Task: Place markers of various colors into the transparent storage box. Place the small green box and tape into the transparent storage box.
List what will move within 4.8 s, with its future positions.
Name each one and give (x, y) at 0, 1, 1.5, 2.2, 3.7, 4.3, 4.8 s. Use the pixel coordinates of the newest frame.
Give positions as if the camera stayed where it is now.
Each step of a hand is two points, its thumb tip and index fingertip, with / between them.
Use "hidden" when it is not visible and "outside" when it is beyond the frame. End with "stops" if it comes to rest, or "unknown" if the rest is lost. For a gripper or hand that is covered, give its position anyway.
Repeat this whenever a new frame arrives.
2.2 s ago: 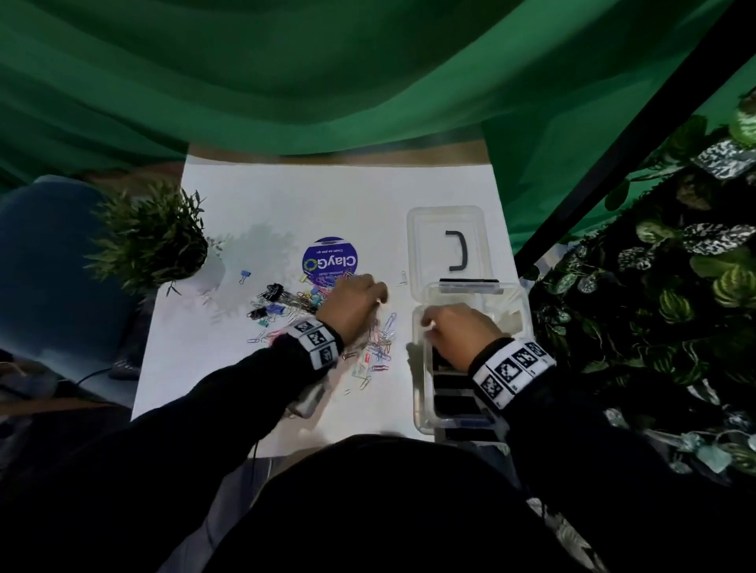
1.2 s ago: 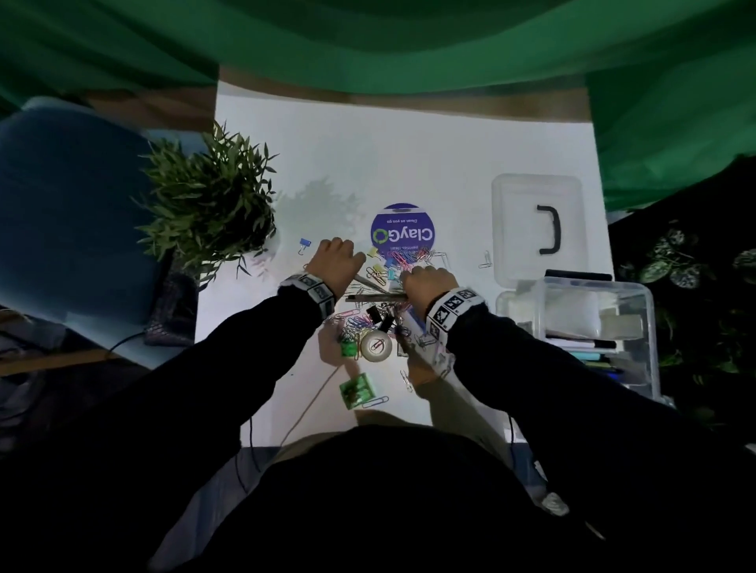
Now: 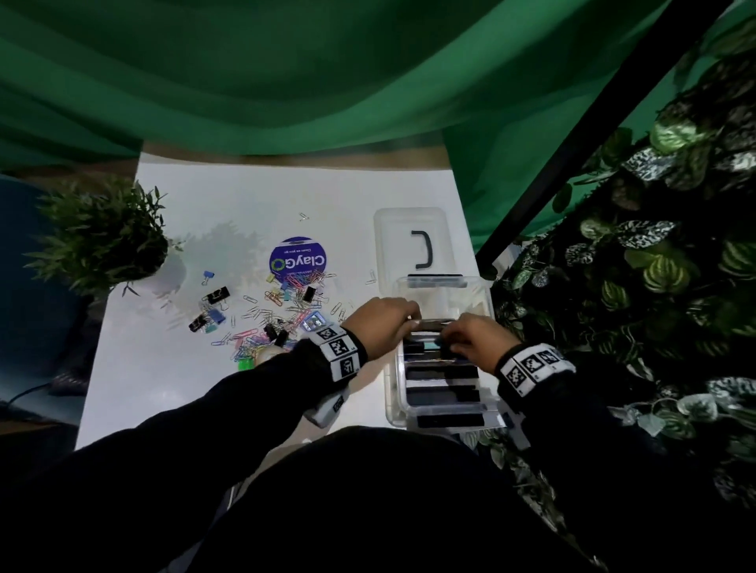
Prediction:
small green box: (257, 406) (257, 406) (265, 397) (292, 370) (403, 364) (408, 371) (429, 387)
small blue box: (313, 321) (309, 325) (297, 318) (351, 309) (427, 380) (432, 378) hidden
left hand: (416, 318)/(415, 318) (264, 364)/(257, 348) (264, 406)/(269, 376) (313, 376)/(297, 363) (416, 363)/(414, 350) (417, 363)/(412, 356) (421, 372)/(422, 371)
right hand: (455, 346)/(442, 342) (319, 327)/(315, 303) (301, 329)/(307, 302) (348, 311)/(354, 312) (419, 390)/(413, 371) (426, 380)/(434, 368) (445, 384)/(441, 375)

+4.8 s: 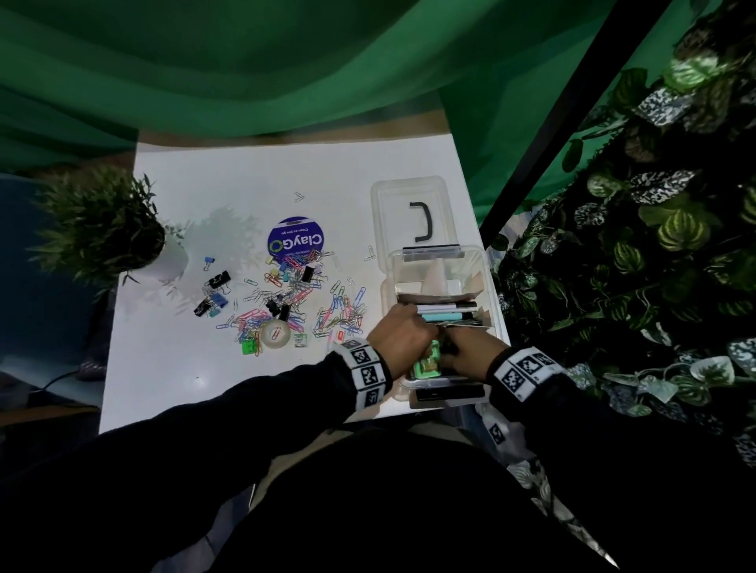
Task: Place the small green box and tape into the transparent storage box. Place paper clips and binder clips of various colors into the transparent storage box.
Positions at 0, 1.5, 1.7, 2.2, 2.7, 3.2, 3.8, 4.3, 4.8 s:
roll of clear tape: (275, 333) (259, 330) (267, 334) (271, 313) (355, 332) (448, 354) stops
small green sharpener: (248, 346) hidden hidden hidden (314, 305) (404, 319) (455, 353) stops
small green sharpener: hidden hidden hidden hidden (408, 291) hidden hidden (477, 355) (477, 355)
black binder clip: (203, 307) hidden (194, 304) (208, 318) (216, 318) stops
left hand: (418, 346)/(419, 345) (203, 300)/(201, 298) (191, 307)/(187, 299) (210, 326)/(201, 314) (321, 308)/(317, 306) (411, 325)/(411, 317) (405, 296)/(406, 298) (278, 386)/(276, 363) (236, 328)/(234, 313)
right hand: (443, 357)/(441, 349) (252, 333)/(265, 327) (274, 342)/(269, 336) (278, 307)/(278, 306) (366, 293)/(385, 302) (451, 362)/(446, 354) (447, 320)/(441, 316) (327, 338)/(330, 316) (309, 332)/(328, 304)

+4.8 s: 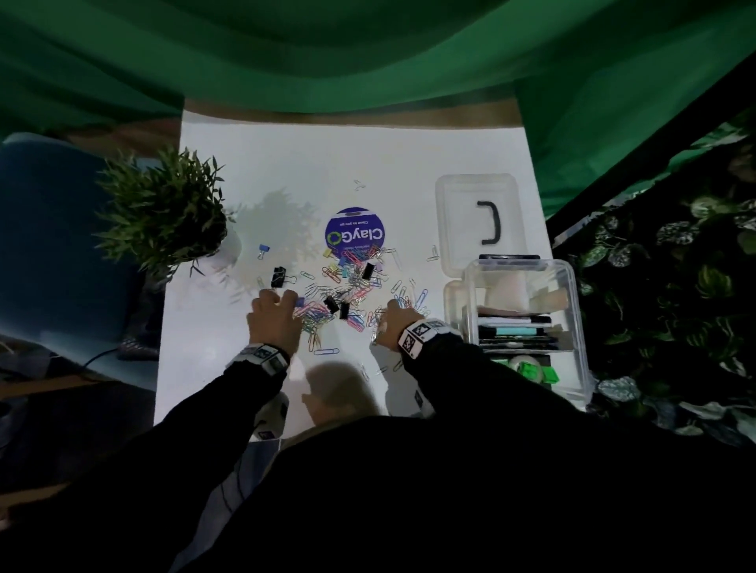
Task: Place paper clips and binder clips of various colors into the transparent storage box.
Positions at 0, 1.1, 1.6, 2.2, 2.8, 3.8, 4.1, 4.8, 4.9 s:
left hand: (297, 325)/(294, 308) (288, 258)/(267, 246) (316, 260)/(297, 237) (315, 268)/(313, 236) (335, 322)/(341, 306) (339, 269)/(343, 271) (424, 267)/(427, 264) (373, 301)/(378, 286) (362, 312)/(369, 296)
right hand: (377, 336)/(393, 306) (475, 319)/(487, 315) (392, 270)/(423, 249) (338, 210)/(344, 184) (387, 303)/(382, 276) (406, 311)/(404, 304) (458, 279)/(457, 276) (418, 293)/(417, 279) (395, 323)/(404, 302)

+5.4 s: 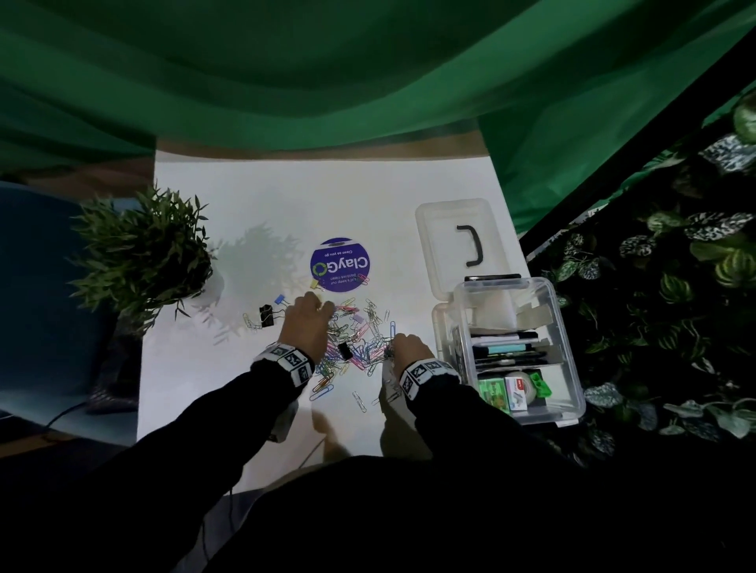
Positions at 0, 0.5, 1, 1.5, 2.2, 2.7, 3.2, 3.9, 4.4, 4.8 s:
bunch of colored paper clips: hidden (445, 317) (495, 302) hidden hidden hidden hidden hidden hidden hidden
bunch of colored paper clips: hidden hidden hidden hidden hidden hidden (373, 351) (494, 290) (478, 319) hidden
left hand: (313, 340)/(325, 323) (366, 352)/(375, 348) (478, 294)/(482, 286) (390, 312)/(396, 308) (318, 352)/(329, 340) (357, 387)/(357, 353) (355, 354)/(360, 347) (485, 301)/(490, 293) (445, 280)/(457, 276) (393, 336)/(400, 331)
right hand: (395, 363)/(399, 348) (445, 317)/(442, 318) (501, 302)/(498, 303) (430, 322)/(425, 313) (372, 311)/(367, 282) (392, 349)/(383, 330) (390, 371)/(385, 353) (500, 298)/(506, 298) (504, 307)/(502, 292) (416, 337)/(415, 327)

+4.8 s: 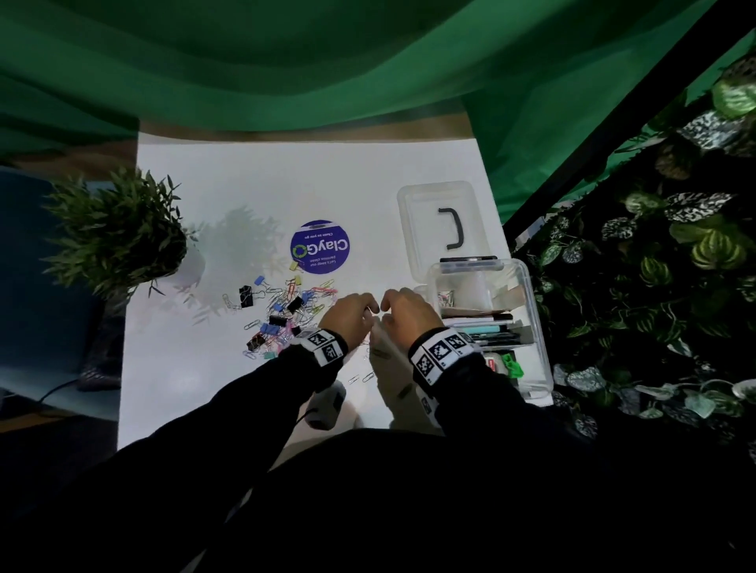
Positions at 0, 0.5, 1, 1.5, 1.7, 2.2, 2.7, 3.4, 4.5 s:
bunch of colored paper clips: hidden hidden (347, 349) (435, 276) (466, 272) (445, 298) hidden hidden hidden
left hand: (367, 317)/(374, 311) (339, 381)/(343, 333) (323, 344)/(331, 342) (410, 288)/(417, 284) (453, 274)/(462, 273) (402, 318)/(408, 305) (366, 340)/(398, 314) (323, 341)/(332, 333) (336, 313)/(336, 311)
right hand: (386, 316)/(386, 307) (356, 385)/(357, 341) (353, 355)/(353, 346) (438, 287)/(442, 288) (467, 280)/(479, 278) (406, 329)/(401, 323) (379, 400)/(389, 387) (373, 360)/(376, 343) (386, 288)/(375, 283)

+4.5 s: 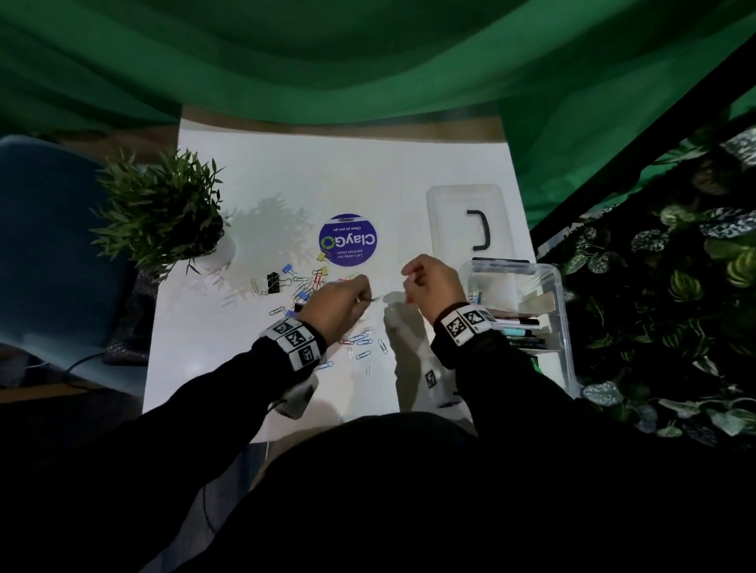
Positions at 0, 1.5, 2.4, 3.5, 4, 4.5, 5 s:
left hand: (365, 303)/(364, 301) (279, 351)/(281, 337) (306, 323)/(308, 320) (386, 285)/(393, 284) (281, 352)/(285, 337) (315, 371)/(311, 332) (299, 344)/(309, 347)
right hand: (415, 282)/(404, 276) (363, 349)/(352, 323) (354, 320)/(359, 315) (427, 297)/(424, 282) (365, 351)/(364, 336) (327, 362)/(324, 327) (353, 339)/(349, 338)

